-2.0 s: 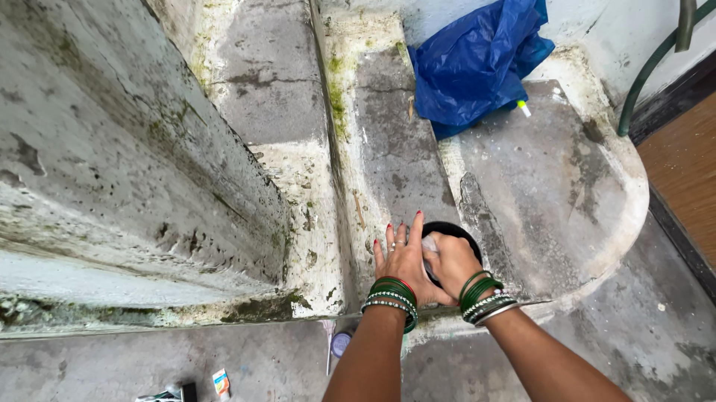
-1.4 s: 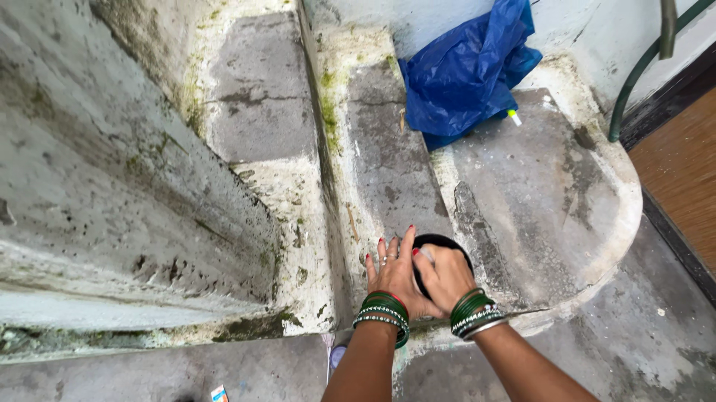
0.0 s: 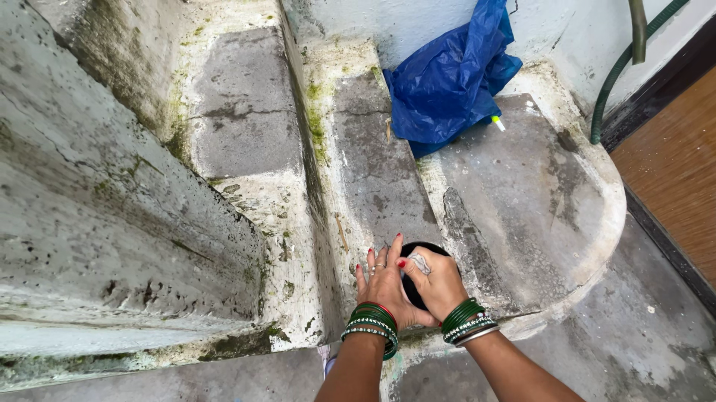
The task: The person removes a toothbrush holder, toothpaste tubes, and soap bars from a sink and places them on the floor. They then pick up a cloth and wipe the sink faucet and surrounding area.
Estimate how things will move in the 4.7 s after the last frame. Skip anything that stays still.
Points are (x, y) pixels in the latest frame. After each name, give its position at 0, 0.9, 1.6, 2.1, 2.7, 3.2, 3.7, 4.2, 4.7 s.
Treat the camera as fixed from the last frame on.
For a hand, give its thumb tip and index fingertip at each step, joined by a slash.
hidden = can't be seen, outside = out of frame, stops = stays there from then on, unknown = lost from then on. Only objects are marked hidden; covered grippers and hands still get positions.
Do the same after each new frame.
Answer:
light grey cloth: (418, 264) hidden (419, 261) (418, 270) (418, 267) (449, 267) (487, 268) outside outside
left hand: (433, 329)/(395, 234) (431, 330)/(395, 234) (432, 327)/(390, 234) (429, 327)/(390, 234) (426, 327)/(389, 232) (425, 319)/(387, 227) (424, 315)/(375, 223) (623, 306)/(607, 223) unknown
right hand: (401, 260)/(404, 259) (412, 257)/(412, 272) (402, 261)/(406, 252) (397, 260)/(407, 275) (403, 254)/(406, 271) (406, 249)/(406, 263) (493, 271)/(502, 240) outside unknown

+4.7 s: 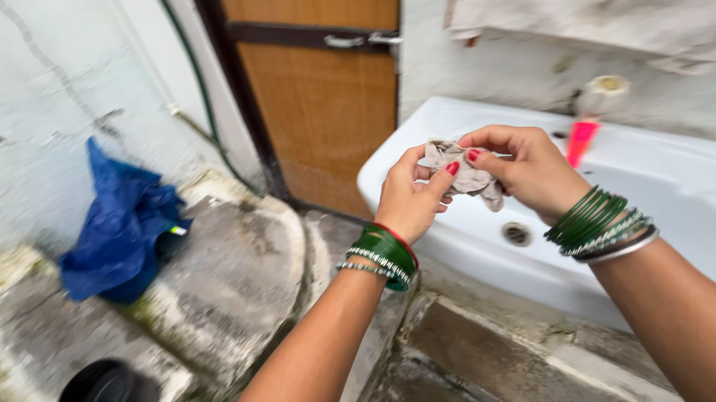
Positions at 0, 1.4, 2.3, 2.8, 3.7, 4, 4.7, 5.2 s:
light grey cloth: (461, 172) (659, 290) (562, 224) (567, 269) (549, 202) (542, 212) (579, 226) (621, 222)
left hand: (451, 170)/(438, 154) (571, 238)/(555, 225) (569, 261)/(563, 241) (559, 260)/(551, 244) (568, 255)/(554, 242) (566, 252)/(556, 240) (570, 251)/(574, 223) (579, 221)/(575, 203)
right hand: (469, 160)/(459, 152) outside/(713, 276) (558, 240)/(569, 206) (546, 203)/(563, 220) (535, 228)/(538, 202) (545, 208)/(562, 202) (595, 230)/(610, 185) (626, 237)/(647, 208)

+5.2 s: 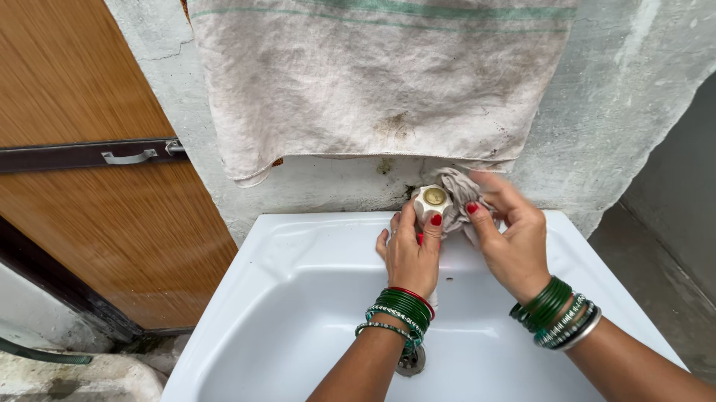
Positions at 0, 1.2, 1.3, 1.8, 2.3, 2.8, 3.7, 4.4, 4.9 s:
light grey cloth: (461, 201) (459, 221) (463, 220) (457, 213) (454, 219) (454, 226) (451, 208) (434, 218) (436, 221)
left hand: (437, 213)/(422, 200) (445, 214)/(434, 205) (446, 215)/(435, 204) (444, 215)/(433, 202) (440, 214)/(427, 201) (437, 213)/(427, 202) (432, 226)/(429, 212) (424, 241)/(435, 228) (431, 250)/(439, 225)
right hand: (470, 210)/(470, 183) (454, 224)/(462, 204) (461, 221)/(474, 193) (454, 222)/(467, 204) (449, 225)/(455, 199) (449, 225)/(446, 202) (465, 216)/(454, 199) (436, 243)/(434, 195) (429, 228)/(431, 199)

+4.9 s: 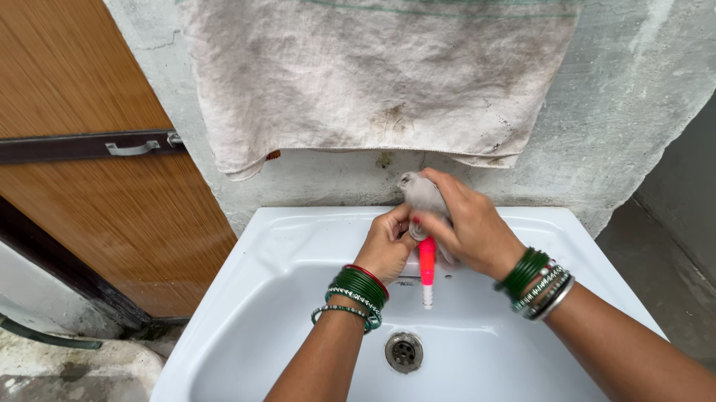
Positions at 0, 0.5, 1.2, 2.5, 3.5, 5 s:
light grey cloth: (426, 201) (423, 197) (423, 186) (421, 198) (441, 197) (451, 209)
left hand: (424, 232)/(433, 206) (422, 232)/(435, 211) (431, 220)/(435, 196) (424, 217)/(426, 207) (436, 214)/(410, 177) (439, 209)/(413, 169)
right hand: (418, 208)/(422, 178) (414, 211)/(425, 170) (415, 185)/(429, 167) (397, 183)/(419, 181) (445, 190)/(437, 181) (453, 184)/(445, 172)

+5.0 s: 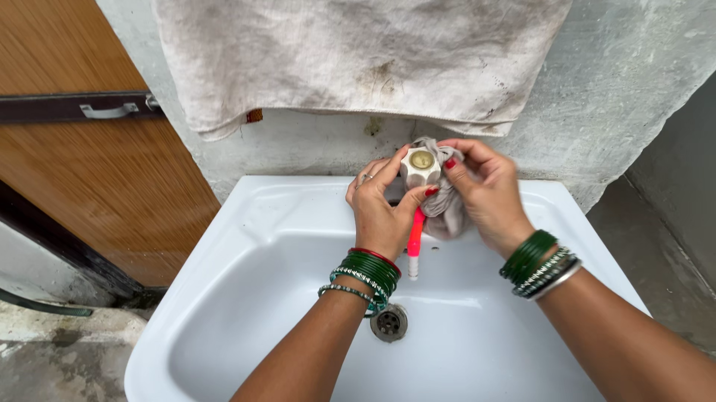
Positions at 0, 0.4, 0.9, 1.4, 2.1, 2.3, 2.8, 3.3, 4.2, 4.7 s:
light grey cloth: (445, 192) (444, 202) (449, 203) (443, 200) (446, 183) (443, 207) (447, 204) (430, 208) (422, 188) (420, 189)
left hand: (435, 191)/(409, 150) (438, 183)/(413, 142) (440, 182)/(414, 142) (439, 183)/(415, 144) (438, 184)/(413, 145) (436, 183)/(411, 144) (431, 185)/(408, 146) (413, 183)/(406, 150) (390, 187)/(405, 156) (388, 188)/(403, 160)
right hand: (449, 167)/(440, 154) (444, 166)/(438, 151) (447, 164)/(434, 148) (442, 178)/(445, 160) (450, 157)/(457, 141) (439, 172)/(441, 157) (451, 176)/(451, 160) (430, 191)/(441, 180) (419, 193)/(431, 162) (425, 178)/(423, 158)

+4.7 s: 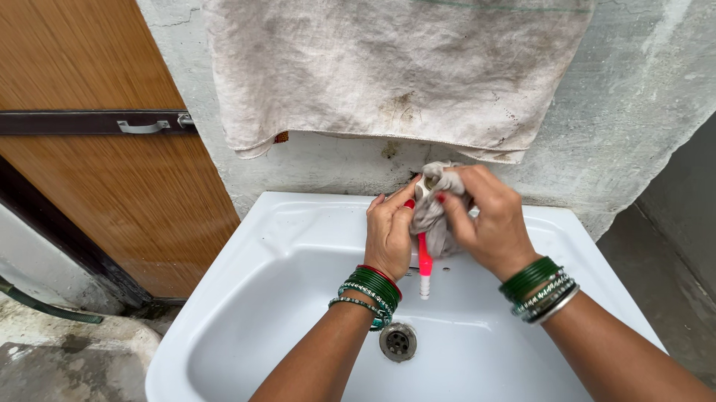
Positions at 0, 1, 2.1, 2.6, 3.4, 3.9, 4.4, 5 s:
light grey cloth: (439, 208) (432, 202) (447, 214) (438, 213) (427, 224) stops
left hand: (405, 205)/(422, 177) (382, 196)/(378, 186) (425, 209)/(410, 175) (411, 191)/(416, 176) (403, 197)/(412, 187) (403, 201)/(412, 191) (409, 189)/(415, 177) (406, 195)/(415, 185)
right hand: (443, 197)/(442, 176) (473, 176)/(474, 151) (456, 188)/(441, 169) (451, 191)/(438, 169) (445, 187)/(441, 172) (450, 185)/(446, 171) (452, 187)/(446, 171) (447, 194)/(441, 179)

